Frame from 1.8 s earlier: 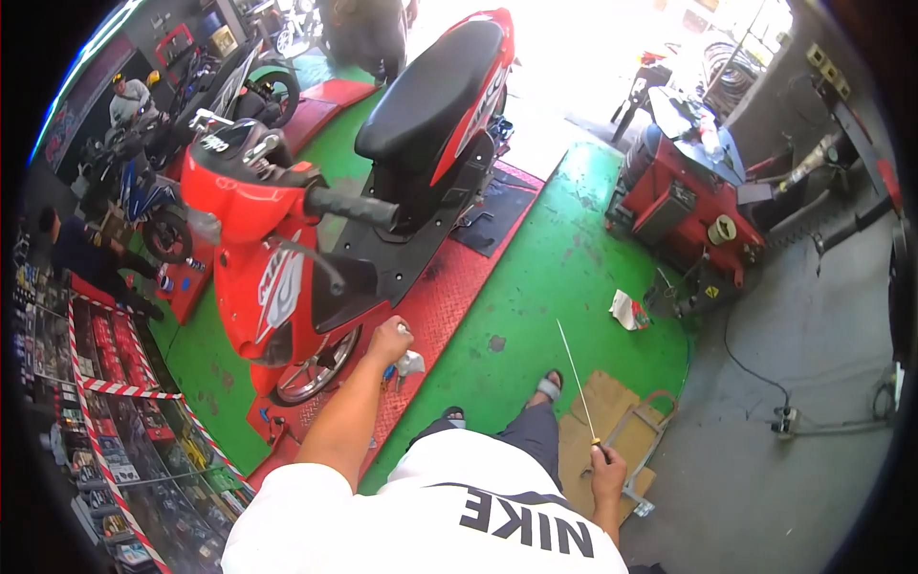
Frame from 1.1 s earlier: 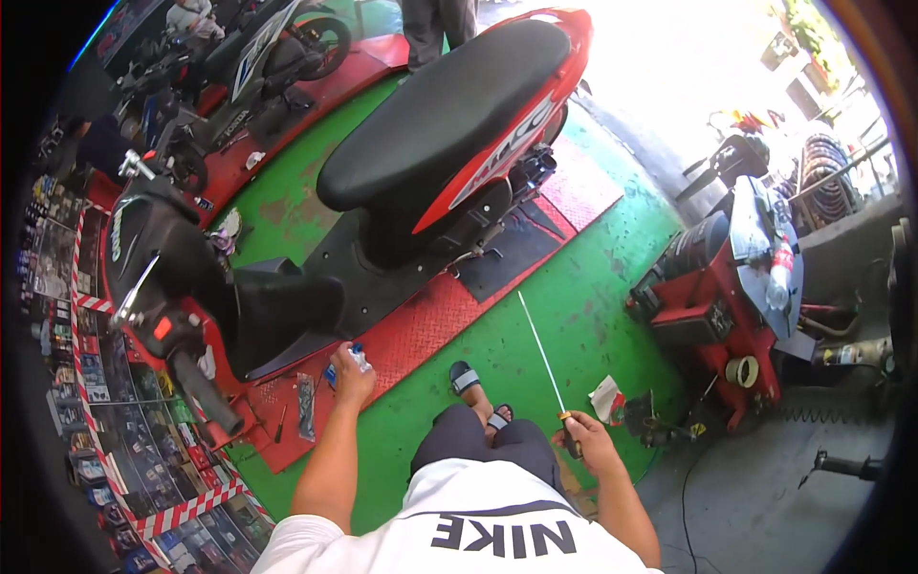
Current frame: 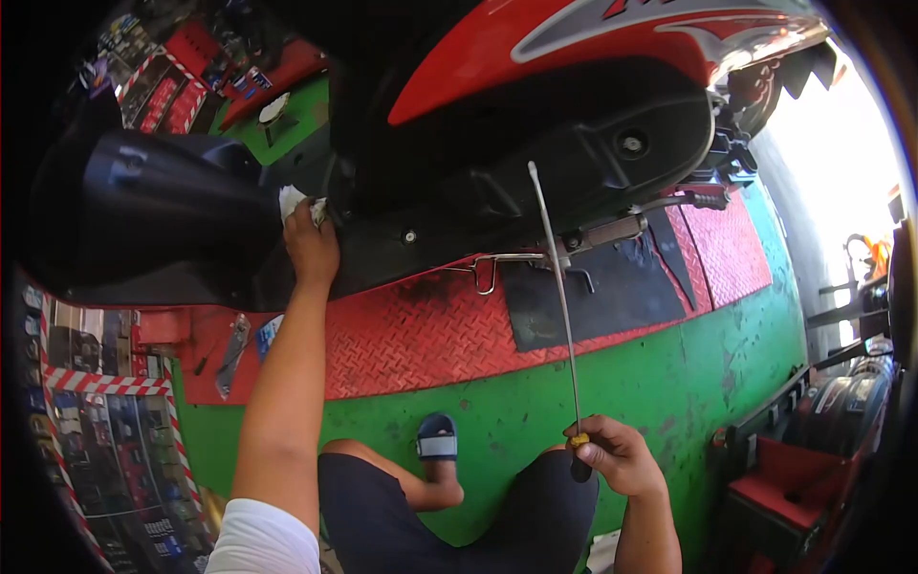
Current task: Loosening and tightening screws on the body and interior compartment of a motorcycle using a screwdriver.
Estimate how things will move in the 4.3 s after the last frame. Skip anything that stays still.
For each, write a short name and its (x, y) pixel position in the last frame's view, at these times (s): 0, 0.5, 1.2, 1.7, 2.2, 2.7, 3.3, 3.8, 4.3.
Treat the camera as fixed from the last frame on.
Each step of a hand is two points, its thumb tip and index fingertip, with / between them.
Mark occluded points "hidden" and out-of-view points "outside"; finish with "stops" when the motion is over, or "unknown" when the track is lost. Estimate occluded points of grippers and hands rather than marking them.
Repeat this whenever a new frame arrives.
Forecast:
long screwdriver with black and yellow handle: (568, 337) (563, 301) (569, 282) (569, 281) (578, 290) (583, 293) (603, 301) (522, 347) (479, 339)
right hand: (577, 452)/(569, 437) (564, 434)/(553, 415) (542, 430)/(527, 412) (530, 432)/(514, 415) (523, 458)/(505, 439) (526, 459)/(509, 443) (588, 471)/(563, 467) (575, 403)/(512, 359) (543, 295)/(434, 275)

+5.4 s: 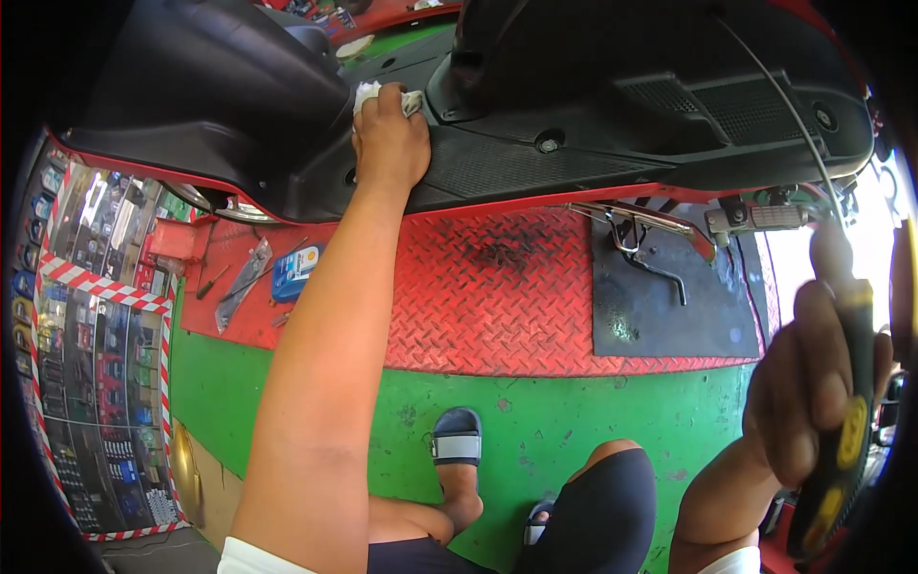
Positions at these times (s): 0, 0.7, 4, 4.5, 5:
long screwdriver with black and yellow handle: (853, 294) (827, 324) (822, 235) (831, 244) (852, 245)
right hand: (871, 295)/(810, 206) (847, 390)/(816, 305) (876, 244)/(769, 145) (884, 233)/(764, 139) (868, 243)/(766, 130)

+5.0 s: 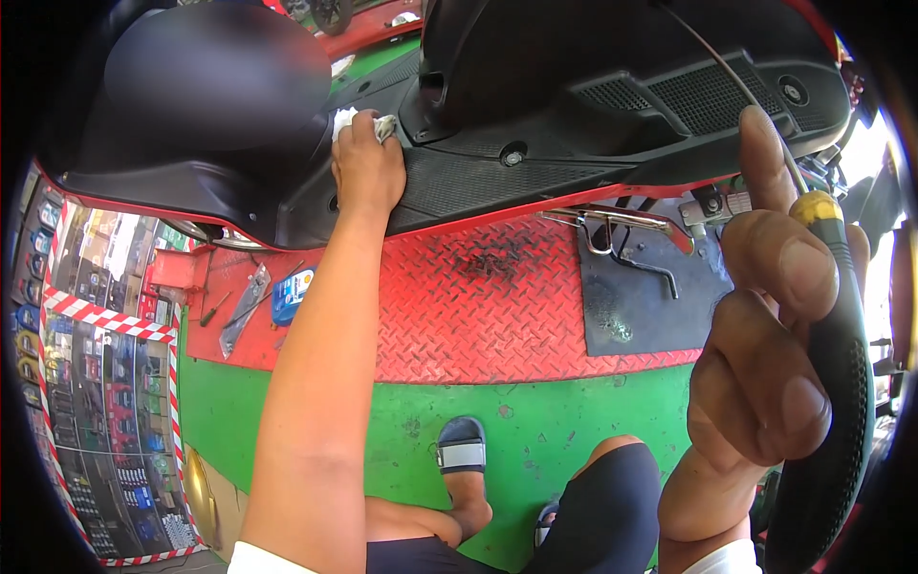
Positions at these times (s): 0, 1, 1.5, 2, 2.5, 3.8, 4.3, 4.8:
long screwdriver with black and yellow handle: (822, 230) (797, 228) (807, 221) (794, 248) (783, 239) (805, 247) (809, 233) (808, 254)
crumpled white rag: (361, 125) (401, 129) stops
left hand: (387, 138)/(376, 117) (520, 256)/(405, 126) (670, 333)/(687, 217) (714, 379)/(765, 314) (689, 415)/(749, 358) (708, 421)/(783, 365) (729, 353)/(805, 211) (722, 433)/(821, 384)
right hand: (841, 224)/(717, 119) (850, 214)/(713, 83) (789, 179)/(674, 96) (793, 170)/(685, 98) (803, 171)/(696, 99) (823, 163)/(667, 83) (824, 155)/(673, 69) (809, 145)/(651, 57)

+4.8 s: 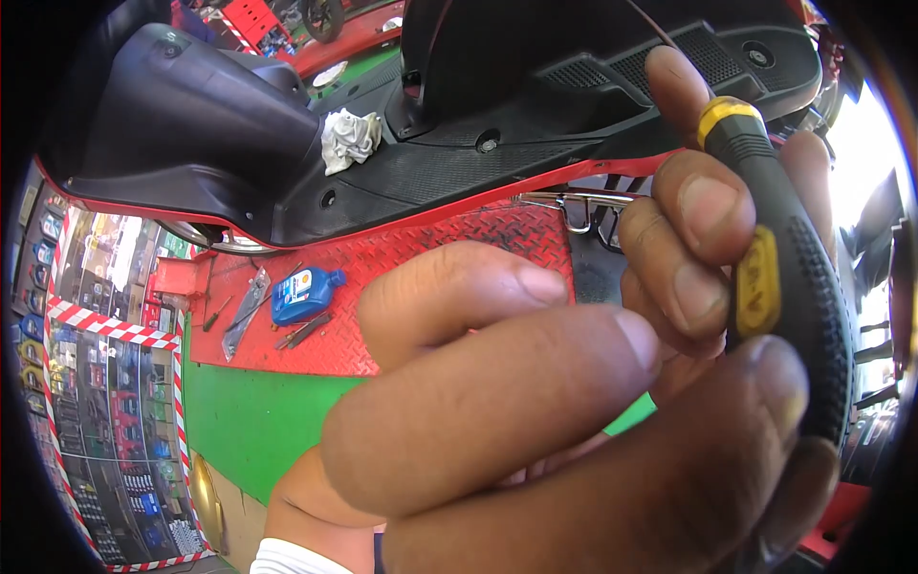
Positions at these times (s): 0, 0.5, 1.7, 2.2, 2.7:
long screwdriver with black and yellow handle: (756, 179) (765, 181) (727, 181) (731, 180) (716, 187)
left hand: (699, 391)/(771, 279) (704, 380)/(798, 223) unknown
right hand: (755, 86)/(581, 27) (788, 108)/(607, 28) (747, 135)/(630, 60) (739, 149)/(646, 59) (762, 147)/(605, 54)

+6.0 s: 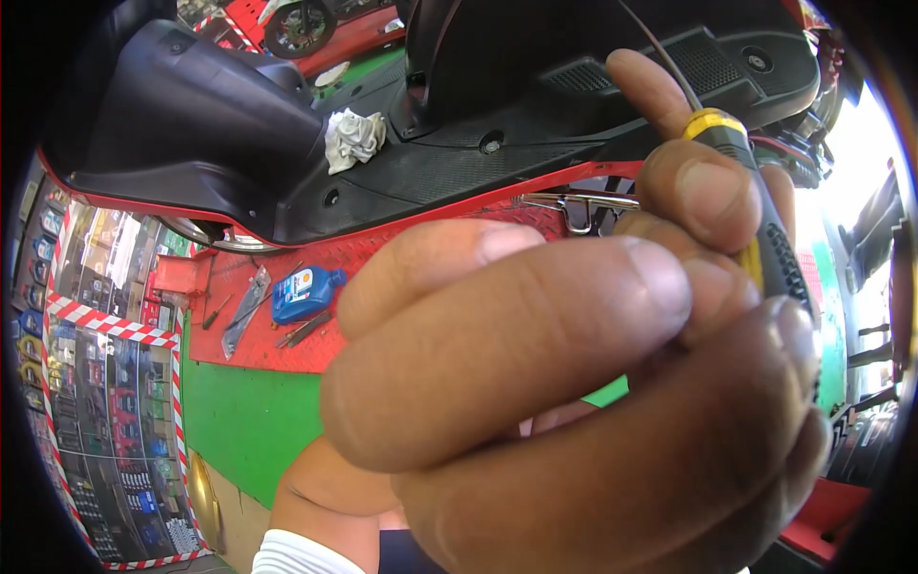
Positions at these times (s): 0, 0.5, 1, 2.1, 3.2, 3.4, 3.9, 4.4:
long screwdriver with black and yellow handle: (732, 155) (742, 160) (737, 183) (710, 178) (714, 178) (705, 179) (700, 181) (714, 191)
left hand: (688, 448)/(806, 452) (687, 483)/(777, 531) (719, 451)/(831, 446) (675, 466)/(778, 474) (657, 477)/(738, 470) (657, 470)/(760, 454) (647, 473)/(747, 497) (638, 479)/(710, 502)

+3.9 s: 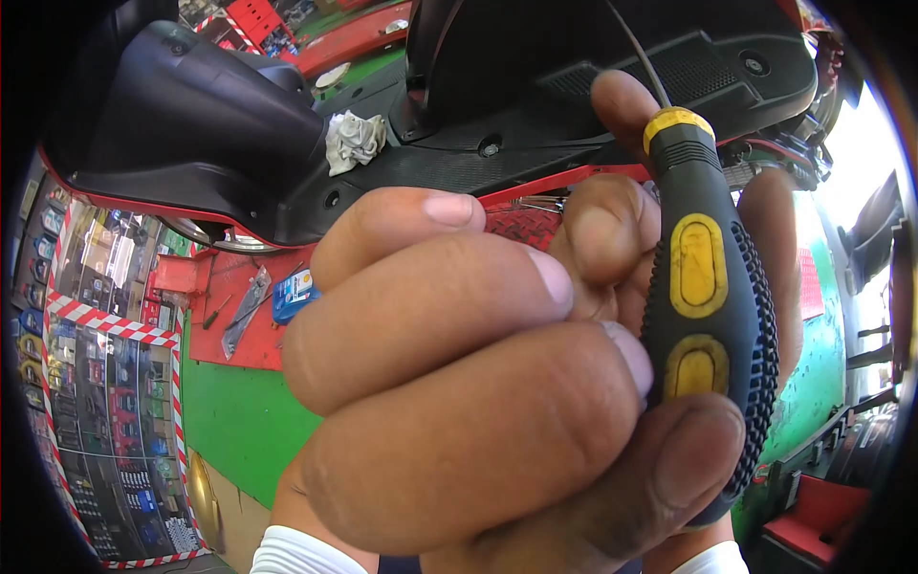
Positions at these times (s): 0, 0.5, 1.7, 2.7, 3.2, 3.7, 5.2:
long screwdriver with black and yellow handle: (690, 184) (703, 193) (689, 198) (601, 298) (478, 330) (459, 292) hidden
left hand: (641, 471)/(733, 491) (631, 476)/(696, 495) (693, 446)/(630, 435) (340, 506)/(345, 384) (290, 455)/(290, 455) (266, 401)/(244, 373) unknown
right hand: (703, 169)/(571, 130) (780, 170)/(586, 101) (801, 189)/(599, 106) (533, 508)/(523, 426) (539, 350)/(529, 335) (515, 306)/(512, 289) unknown

